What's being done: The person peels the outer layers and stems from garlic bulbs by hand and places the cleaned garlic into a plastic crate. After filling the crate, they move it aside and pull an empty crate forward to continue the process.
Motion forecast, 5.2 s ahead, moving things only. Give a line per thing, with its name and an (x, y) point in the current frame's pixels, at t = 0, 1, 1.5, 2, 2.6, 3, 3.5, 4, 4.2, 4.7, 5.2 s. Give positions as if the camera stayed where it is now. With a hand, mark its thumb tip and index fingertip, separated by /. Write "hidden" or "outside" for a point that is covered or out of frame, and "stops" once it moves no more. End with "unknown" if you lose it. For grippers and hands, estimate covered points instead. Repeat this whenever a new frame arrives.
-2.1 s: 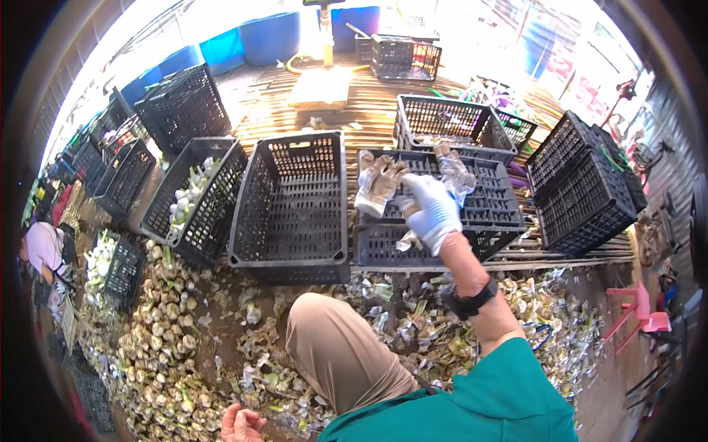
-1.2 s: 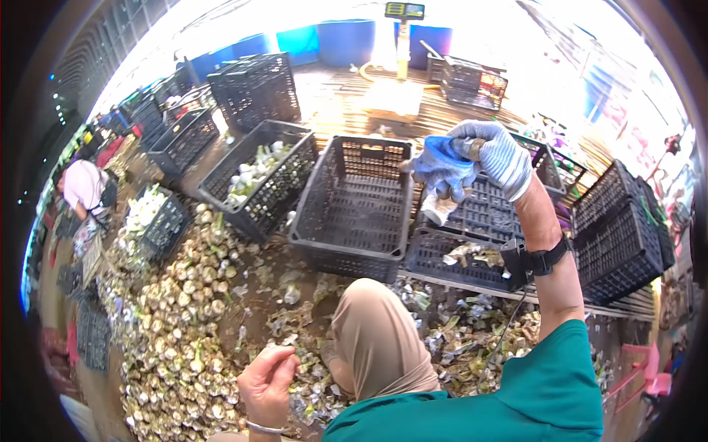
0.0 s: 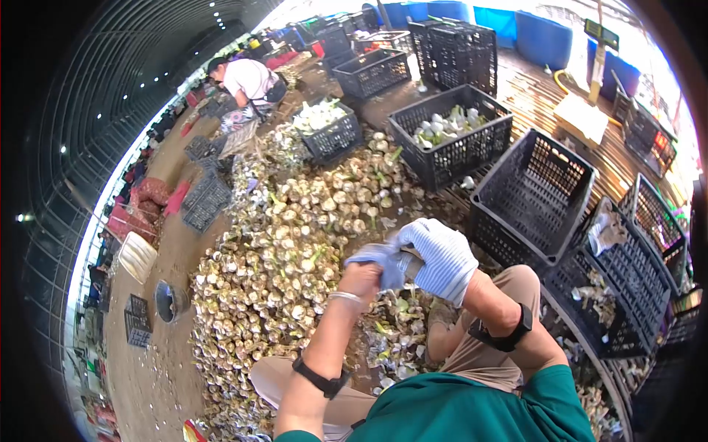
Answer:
blue knit work glove: (378, 263) (398, 277) (420, 260) hidden hidden hidden hidden hidden hidden hidden hidden
soiled white work glove: (606, 231) (606, 231) (606, 231) (612, 229) (618, 231) (614, 291) hidden hidden hidden hidden hidden
left hand: (390, 256)/(393, 246) (406, 252)/(395, 232) (411, 224)/(416, 240) (345, 276)/(361, 266) (345, 272)/(359, 262) (361, 259)/(371, 248) (383, 230)/(383, 215) (283, 305)/(271, 284) (226, 330)/(208, 306) (244, 277)/(251, 270) (257, 297)/(264, 294)
right hand: (402, 258)/(403, 242) (401, 328)/(394, 319) (424, 304)/(427, 290) (596, 254)/(607, 236) (598, 253)/(600, 238) (621, 274)/(616, 270) unknown

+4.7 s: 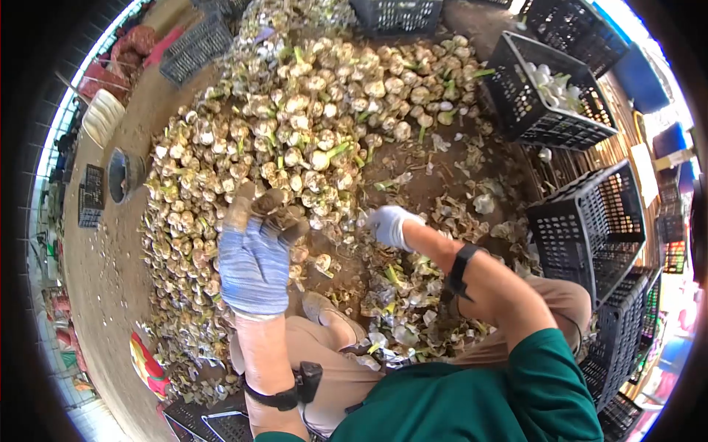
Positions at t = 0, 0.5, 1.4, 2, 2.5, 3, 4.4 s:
garlic bulb with thin green stem: hidden (364, 235) (381, 367) (353, 332) (366, 331) (370, 336) (360, 321)
left hand: (239, 209)/(255, 189) (254, 238)/(264, 226) (392, 312)/(364, 263) (364, 291)/(350, 232) (391, 297)/(347, 236) (384, 299)/(401, 273) (369, 289)/(356, 254)
right hand: (383, 231)/(375, 227) (374, 249)/(373, 231) (389, 283)/(389, 238) (409, 251)/(405, 206) (400, 259)/(413, 205) (397, 263)/(396, 218) (401, 286)/(377, 258)

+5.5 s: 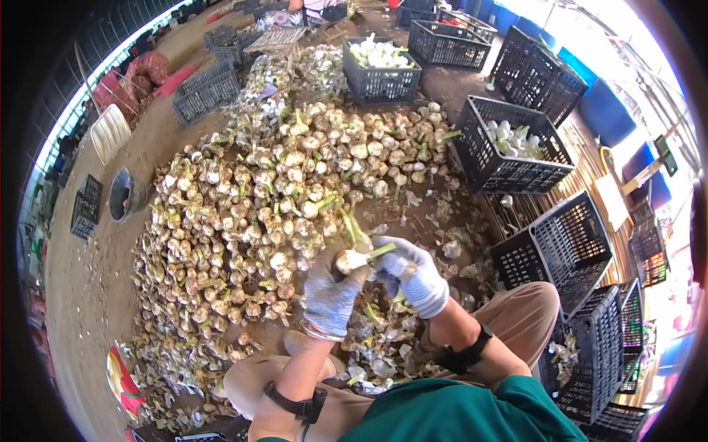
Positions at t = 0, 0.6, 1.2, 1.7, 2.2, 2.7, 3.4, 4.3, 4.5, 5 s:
garlic bulb with thin green stem: (351, 261) (384, 265) (384, 271) (507, 214) (553, 257) stops
garlic bulb with thick green stem: hidden hidden hidden hidden hidden (333, 237) (334, 284) (325, 292) (313, 287) (325, 283)
left hand: (364, 268)/(347, 245) (348, 264)/(334, 237) (381, 269)/(377, 281) (380, 301)/(381, 292) (367, 321)/(372, 313) (332, 311)/(334, 292) (356, 301)/(329, 267) (337, 300)/(318, 277) (326, 299)/(312, 273) (343, 298)/(319, 269)
right hand: (389, 252)/(381, 244) (398, 251)/(386, 253) (401, 255)/(398, 265) (512, 225)/(503, 215) (347, 225)/(342, 218) (334, 242)/(331, 237) (345, 264)/(345, 246) (335, 276)/(333, 248) (338, 282)/(332, 249) (339, 270)/(338, 249)

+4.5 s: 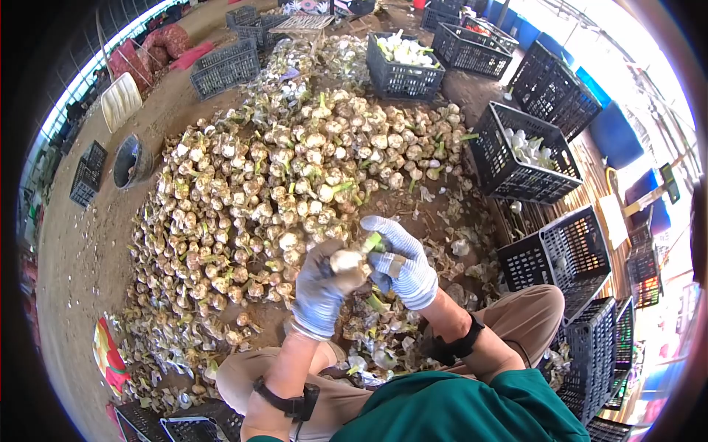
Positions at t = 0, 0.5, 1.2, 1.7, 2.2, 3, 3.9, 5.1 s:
garlic bulb with thick green stem: (346, 262) (352, 260) (351, 256) (339, 267) (340, 265) (388, 258) (475, 225) hidden
left hand: (360, 274)/(345, 247) (374, 276)/(351, 245) (358, 266)/(347, 235) (336, 260)/(345, 252) (325, 247)/(358, 249) (365, 277)/(367, 265) (402, 311)/(403, 306) (358, 304)/(359, 289)
right hand: (373, 258)/(368, 225) (375, 246)/(370, 227) (374, 256)/(373, 229) (368, 265)/(364, 257) (381, 251)/(377, 231) (414, 240)/(411, 243) (518, 226)/(513, 220) (356, 254)/(347, 244)

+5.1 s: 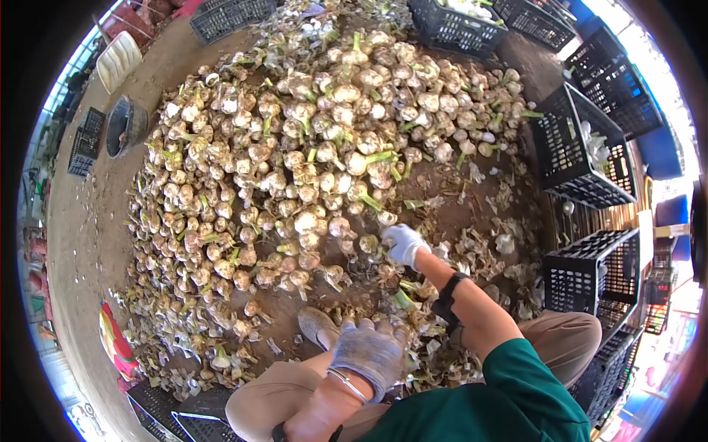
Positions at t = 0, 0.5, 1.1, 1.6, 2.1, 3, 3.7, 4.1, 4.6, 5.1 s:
garlic bulb with short green stem: (388, 236) (409, 306) (421, 345) (422, 352) (423, 357) (451, 332) (415, 303) (416, 315) (416, 335) (415, 357)
left hand: (398, 351)/(400, 326) (419, 322)/(403, 274) (436, 358)/(418, 313) (410, 364)/(422, 322) (422, 381)/(418, 338) (398, 338)/(380, 326) (417, 342)/(403, 332) (383, 329)/(370, 326) (362, 324)/(370, 322) (407, 393)/(413, 362)
right hand: (390, 248)/(379, 233) (450, 287)/(404, 295) (447, 336)/(453, 290) (453, 351)/(470, 302) (437, 348)/(436, 333) (474, 292)/(458, 294) (446, 288)/(443, 275) (403, 315)/(395, 313) (390, 351)/(390, 343) (455, 321)/(449, 333)

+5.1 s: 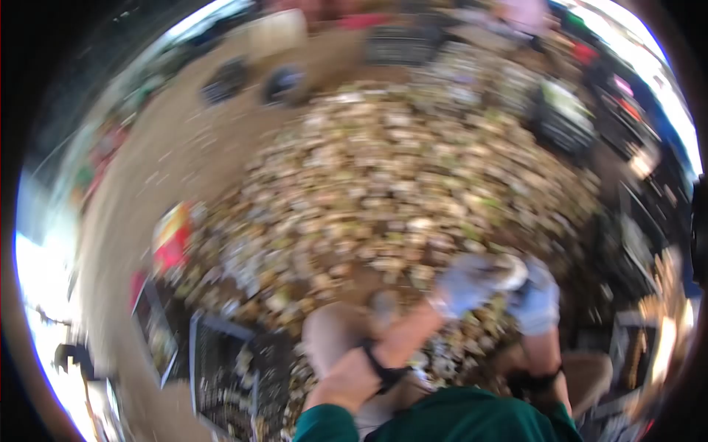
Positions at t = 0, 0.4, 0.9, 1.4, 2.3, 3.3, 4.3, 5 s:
garlic bulb with short green stem: (509, 271) (587, 285) hidden hidden hidden hidden hidden hidden
small garlic bulb with green stem: hidden hidden hidden (474, 242) (478, 253) (490, 264) (493, 268) (515, 258)
left hand: (507, 277)/(511, 265) (494, 303)/(497, 292) (477, 346)/(476, 338) (461, 291)/(467, 280) (483, 269)/(477, 239) (490, 277)/(488, 247) (495, 277)/(494, 250) (458, 290)/(459, 281)
right hand: (531, 260)/(526, 268) (602, 291)/(591, 277) (520, 259)/(522, 252) (473, 250)/(469, 245) (502, 241)/(498, 226) (510, 268)/(515, 241) (510, 269)/(507, 260) (533, 253)/(524, 254)

